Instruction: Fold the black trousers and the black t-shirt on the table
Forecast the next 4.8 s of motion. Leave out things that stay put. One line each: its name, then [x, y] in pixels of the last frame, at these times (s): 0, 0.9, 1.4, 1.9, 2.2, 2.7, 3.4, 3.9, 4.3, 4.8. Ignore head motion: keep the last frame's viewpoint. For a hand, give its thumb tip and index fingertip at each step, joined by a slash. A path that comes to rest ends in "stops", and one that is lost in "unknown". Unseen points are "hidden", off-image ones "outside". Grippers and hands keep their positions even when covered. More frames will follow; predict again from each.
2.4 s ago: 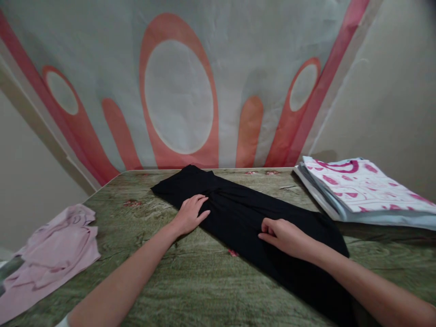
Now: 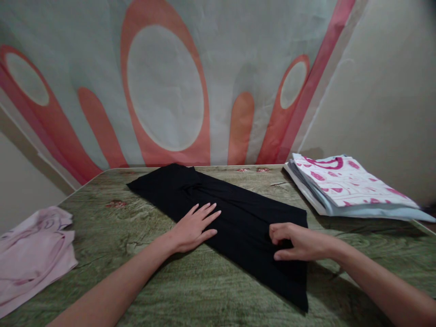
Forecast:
black trousers: [225, 218] [226, 219] [221, 220] [219, 213] [217, 215] [216, 216] [220, 215] [214, 217] [214, 220] [211, 220]
right hand: [278, 262]/[281, 254] [296, 265]/[292, 256] [267, 243]/[259, 230] [226, 268]/[212, 238] [236, 277]/[218, 247] [248, 272]/[227, 255] [210, 191]/[207, 187] [197, 179]/[200, 180] [199, 172]/[201, 172] [198, 174]/[200, 171]

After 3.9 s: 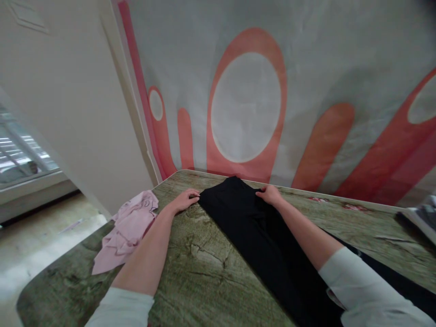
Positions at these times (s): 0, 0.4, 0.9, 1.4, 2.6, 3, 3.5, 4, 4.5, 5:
left hand: [201, 199]/[201, 199] [203, 194]/[199, 197] [227, 199]/[227, 196] [243, 213]/[244, 199] [213, 196]/[216, 190] [209, 195]/[210, 191] [200, 195]/[203, 190] stops
right hand: [257, 192]/[261, 195] [262, 186]/[264, 187] [261, 188]/[262, 185] [259, 191]/[261, 184] [259, 199]/[249, 198] [254, 195]/[254, 192] [259, 190]/[259, 191] [262, 194]/[263, 194] [260, 196]/[258, 194] [261, 197]/[256, 190]

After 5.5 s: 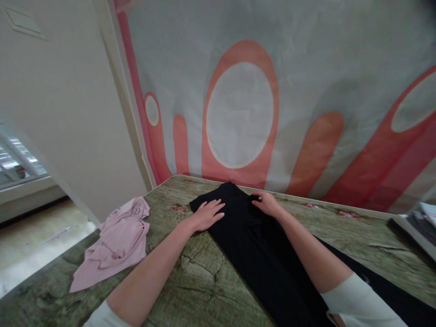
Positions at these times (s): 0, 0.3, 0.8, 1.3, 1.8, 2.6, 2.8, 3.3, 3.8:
black trousers: [266, 251] [261, 250] [261, 249] [260, 249] [271, 252] [298, 267] [299, 269] [294, 264] [295, 264]
left hand: [222, 213]/[225, 205] [224, 192]/[226, 189] [230, 180]/[229, 179] [230, 183]/[232, 180] [243, 196]/[240, 190] [264, 221]/[264, 208] [265, 230]/[265, 214] [272, 230]/[272, 227] [267, 227]/[269, 227]
right hand: [254, 202]/[251, 196] [255, 198]/[254, 196] [256, 195]/[256, 195] [257, 199]/[257, 195] [276, 206]/[271, 198] [344, 297]/[328, 256] [344, 293]/[324, 264] [313, 259]/[310, 259] [317, 265]/[316, 268]

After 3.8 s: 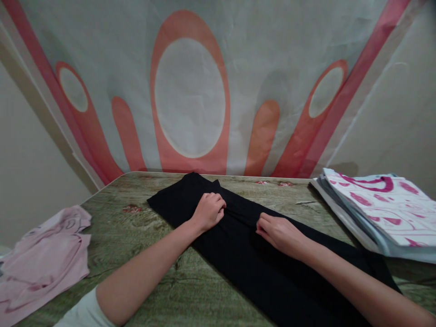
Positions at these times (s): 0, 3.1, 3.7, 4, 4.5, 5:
black trousers: [245, 234] [253, 252] [213, 227] [216, 228] [230, 250] [242, 264]
left hand: [223, 210]/[225, 209] [293, 271]/[307, 267] [172, 205]/[169, 195] [177, 207]/[176, 195] [207, 213]/[208, 202] [222, 204]/[223, 197]
right hand: [260, 230]/[260, 233] [347, 213]/[321, 214] [214, 187]/[214, 183] [236, 193]/[239, 193] [296, 302]/[275, 280] [291, 228]/[292, 218]

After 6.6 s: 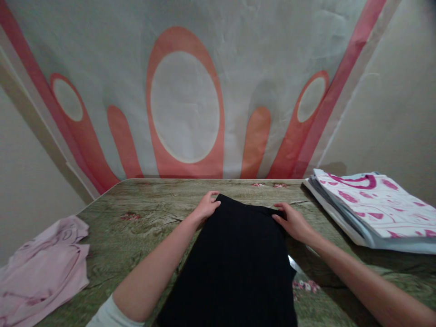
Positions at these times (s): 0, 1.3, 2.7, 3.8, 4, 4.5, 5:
black trousers: [237, 262] [252, 248] [254, 247] [248, 249] [245, 251] [247, 249] [251, 238]
left hand: [223, 203]/[221, 194] [274, 219]/[287, 221] [278, 210]/[284, 209] [241, 242]/[242, 223] [226, 226]/[224, 210] [235, 236]/[234, 217] [247, 237]/[245, 218]
right hand: [275, 216]/[274, 207] [288, 224]/[284, 219] [284, 230]/[284, 235] [279, 233]/[289, 242] [279, 235]/[286, 243] [265, 243]/[259, 219] [265, 219]/[263, 207]

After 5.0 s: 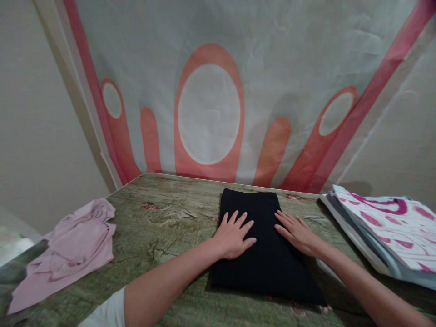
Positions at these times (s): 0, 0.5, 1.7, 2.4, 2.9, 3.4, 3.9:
black trousers: [260, 243] [263, 242] [254, 237] [271, 221] stops
left hand: [257, 241]/[256, 222] [258, 244]/[256, 225] [225, 195]/[229, 189] [224, 197]/[220, 197] [219, 194]/[218, 197] [223, 198]/[219, 198] [225, 196]/[221, 197]
right hand: [276, 227]/[274, 214] [256, 205]/[255, 196] [251, 264]/[243, 238] [300, 222]/[298, 212] [278, 259]/[273, 254] [280, 257]/[273, 252] [312, 259]/[308, 256]

